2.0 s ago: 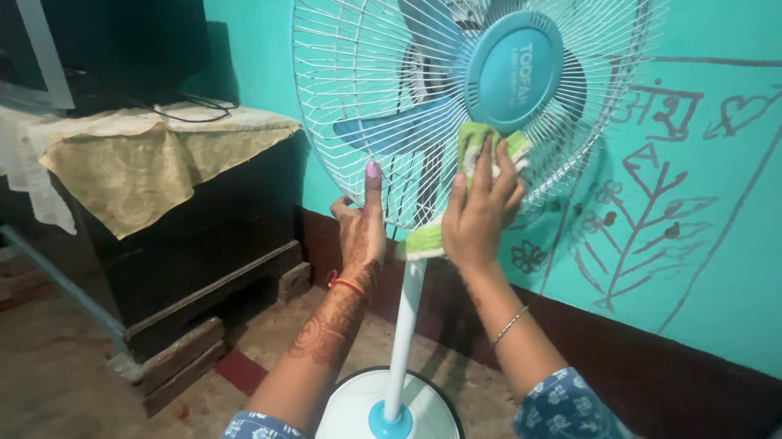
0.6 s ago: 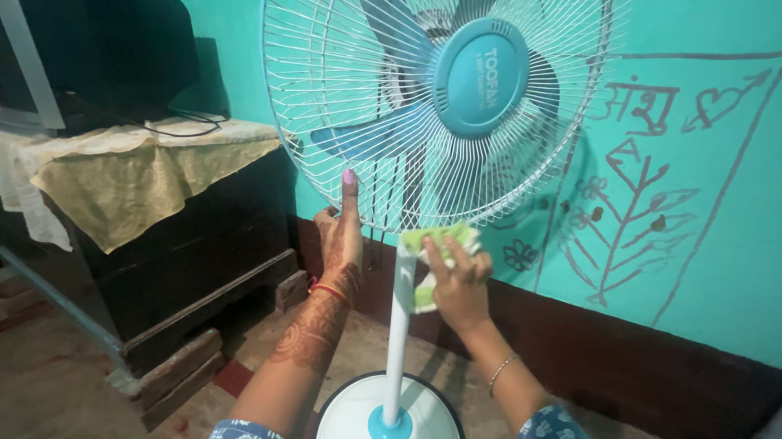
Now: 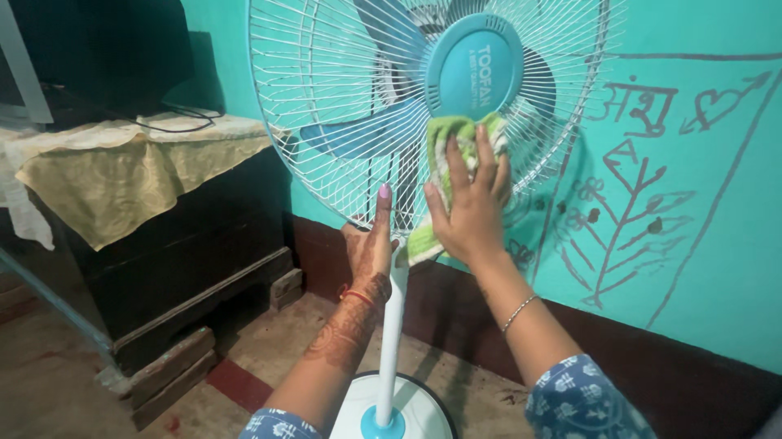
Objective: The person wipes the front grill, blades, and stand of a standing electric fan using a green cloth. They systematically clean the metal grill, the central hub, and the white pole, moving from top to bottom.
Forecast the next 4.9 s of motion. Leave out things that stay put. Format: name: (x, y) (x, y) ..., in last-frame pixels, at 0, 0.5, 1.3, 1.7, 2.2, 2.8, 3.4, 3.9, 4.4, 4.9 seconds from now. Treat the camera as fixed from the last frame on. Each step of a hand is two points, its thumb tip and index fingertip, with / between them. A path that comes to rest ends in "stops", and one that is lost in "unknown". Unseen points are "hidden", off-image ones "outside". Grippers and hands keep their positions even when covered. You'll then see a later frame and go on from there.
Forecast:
green and white cloth: (462, 159) (457, 198) (439, 251) (470, 229) (486, 145) (477, 175) (475, 205) (473, 215) (523, 166) (502, 145)
blue and white pedestal fan: (418, 128) (425, 128) (421, 129) (422, 131) (421, 125) (421, 118) (421, 116) (415, 119) (430, 111) (432, 119)
left hand: (385, 192)/(358, 216) (390, 194)/(366, 222) (390, 189)/(360, 221) (392, 190)/(326, 208) (457, 136)/(470, 72) (458, 137)/(467, 72) (454, 138)/(465, 75) (456, 134)/(465, 71) (469, 109)/(484, 52) (480, 95)/(508, 35)
right hand: (430, 186)/(453, 138) (431, 224)/(453, 189) (433, 274)/(433, 246) (469, 251)/(467, 219) (467, 185)/(465, 138) (467, 201)/(465, 169) (468, 221)/(470, 204) (470, 233)/(470, 216) (500, 192)/(511, 163) (481, 169)/(490, 133)

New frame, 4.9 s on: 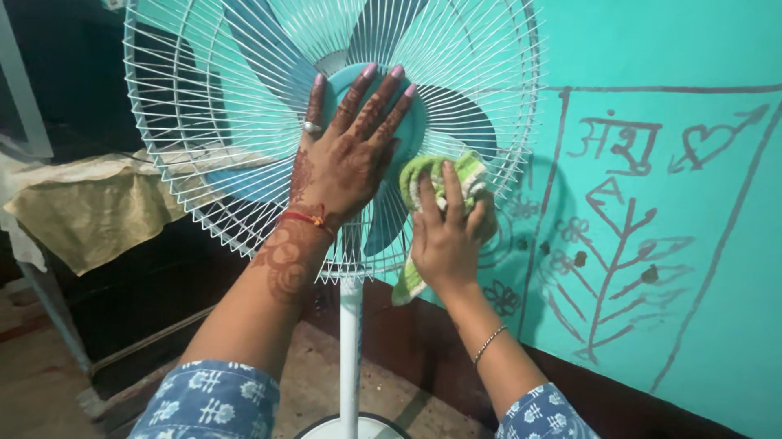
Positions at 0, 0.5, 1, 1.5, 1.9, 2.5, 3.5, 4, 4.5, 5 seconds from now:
green and white cloth: (437, 189) (473, 210) (463, 240) (474, 242) (504, 209) (492, 165) (545, 151) (519, 144) (454, 140) (549, 98)
blue and white pedestal fan: (352, 165) (358, 154) (358, 154) (353, 146) (350, 158) (347, 161) (350, 160) (347, 161) stops
right hand: (417, 213)/(424, 177) (456, 216)/(492, 187) (499, 206)/(517, 190) (512, 205)/(541, 191) (546, 159)/(545, 145) (481, 171)/(531, 141) (577, 110)/(593, 77) (531, 127)/(567, 83) (442, 180)/(435, 123) (558, 99)/(588, 43)

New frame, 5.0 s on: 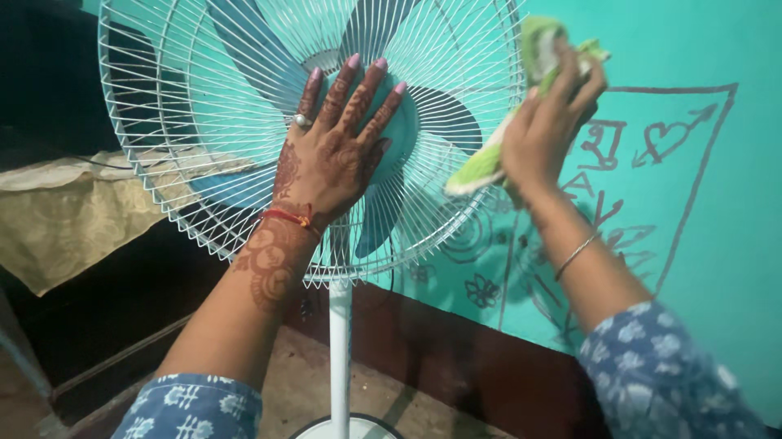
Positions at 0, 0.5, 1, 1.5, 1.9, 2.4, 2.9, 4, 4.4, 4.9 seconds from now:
green and white cloth: (525, 98) (523, 109) (477, 87) (435, 124) (430, 93) (412, 101) (391, 126) (388, 105) (401, 111) (429, 117)
left hand: (389, 143)/(404, 83) (386, 145)/(404, 88) (382, 137)/(393, 76) (379, 137)/(388, 73) (318, 85)/(319, 17) (281, 57)/outside (283, 63)/(170, 5) (282, 81)/outside (276, 94)/outside (279, 100)/(172, 6)
right hand: (533, 99)/(559, 48) (535, 46)/outside (474, 100)/(489, 38) (436, 150)/(413, 103) (433, 118)/(428, 60) (382, 125)/(356, 66) (357, 158)/(317, 148) (361, 145)/(320, 123) (377, 155)/(344, 103) (401, 153)/(407, 81)

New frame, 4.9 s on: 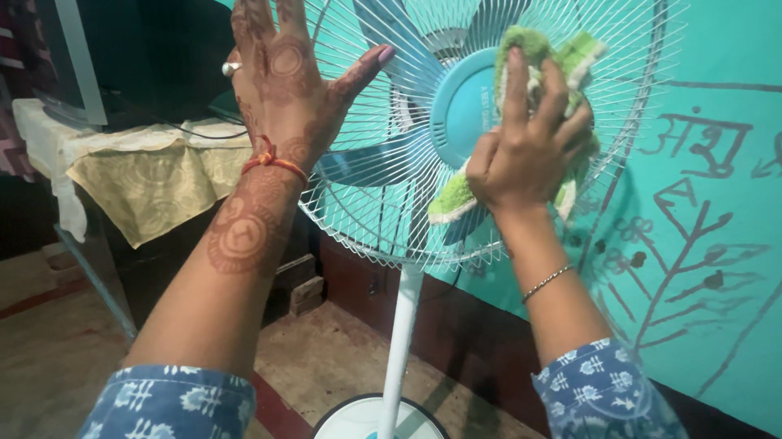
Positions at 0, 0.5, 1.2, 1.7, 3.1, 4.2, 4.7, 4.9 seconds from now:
green and white cloth: (538, 98) (524, 142) (465, 188) (468, 160) (532, 174) (535, 106) (540, 117) (533, 144)
left hand: (377, 72)/outside (373, 73)/outside (367, 63)/outside (362, 67)/outside (357, 72)/outside (362, 76)/outside (362, 77)/outside (359, 88)/outside
right hand: (498, 137)/(520, 56) (503, 159)/(541, 94) (445, 193)/(499, 137) (460, 182)/(478, 109) (494, 181)/(471, 160) (502, 127)/(483, 55) (521, 136)/(535, 53) (516, 156)/(541, 82)

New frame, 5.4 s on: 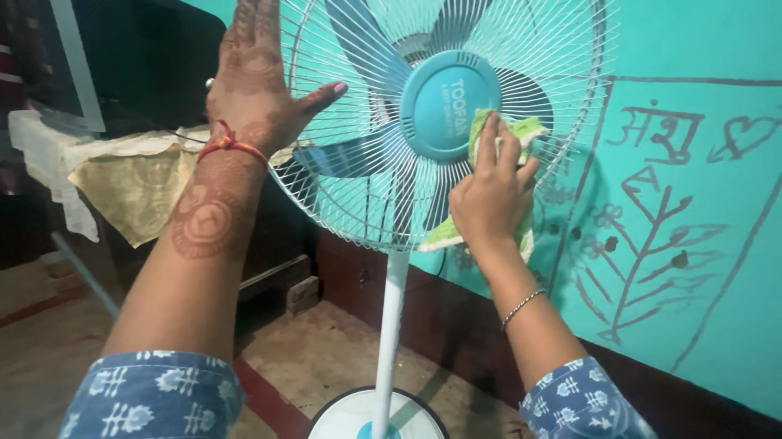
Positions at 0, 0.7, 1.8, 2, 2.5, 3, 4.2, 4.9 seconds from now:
green and white cloth: (499, 165) (487, 187) (485, 215) (483, 232) (463, 275) (440, 271) (423, 204) (413, 243)
blue and white pedestal fan: (418, 144) (422, 139) (422, 131) (423, 131) (413, 151) (437, 141) (428, 141) (429, 136)
left hand: (339, 92)/outside (336, 69)/outside (318, 99)/(273, 46) (325, 142)/(280, 108) (369, 230)/(326, 199) (410, 251)/(398, 228) (411, 250)/(399, 229) (393, 262)/(391, 234)
right hand: (477, 179)/(495, 116) (469, 203)/(469, 147) (468, 236)/(473, 192) (463, 250)/(473, 210) (463, 284)/(484, 249) (456, 253)/(477, 231) (428, 221)/(433, 203) (421, 231)/(433, 213)

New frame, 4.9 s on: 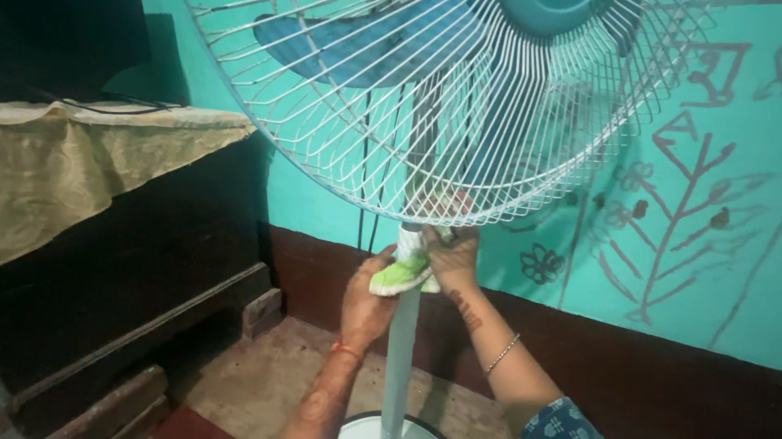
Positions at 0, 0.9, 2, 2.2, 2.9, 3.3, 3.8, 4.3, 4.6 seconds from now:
green and white cloth: (415, 250) (394, 220) (416, 220) (412, 220) (400, 254) (395, 276) (392, 290) (394, 291) (402, 237)
blue and white pedestal fan: (440, 104) (443, 102) (432, 126) (427, 127) (413, 141) (408, 151) (408, 168) (407, 170) (417, 163)
left hand: (400, 279)/(393, 241) (389, 232)/(370, 202) (434, 232)/(422, 212) (438, 239)/(428, 214) (418, 270)/(416, 254) (414, 291)/(408, 280) (411, 308)/(407, 296) (408, 304)/(402, 277) (421, 255)/(426, 224)
right hand: (425, 233)/(437, 209) (421, 250)/(446, 217) (391, 288)/(423, 256) (394, 294)/(414, 262) (446, 272)/(399, 263) (443, 271)/(398, 267) (441, 265)/(394, 268) (444, 259)/(396, 257) (453, 267)/(403, 257)

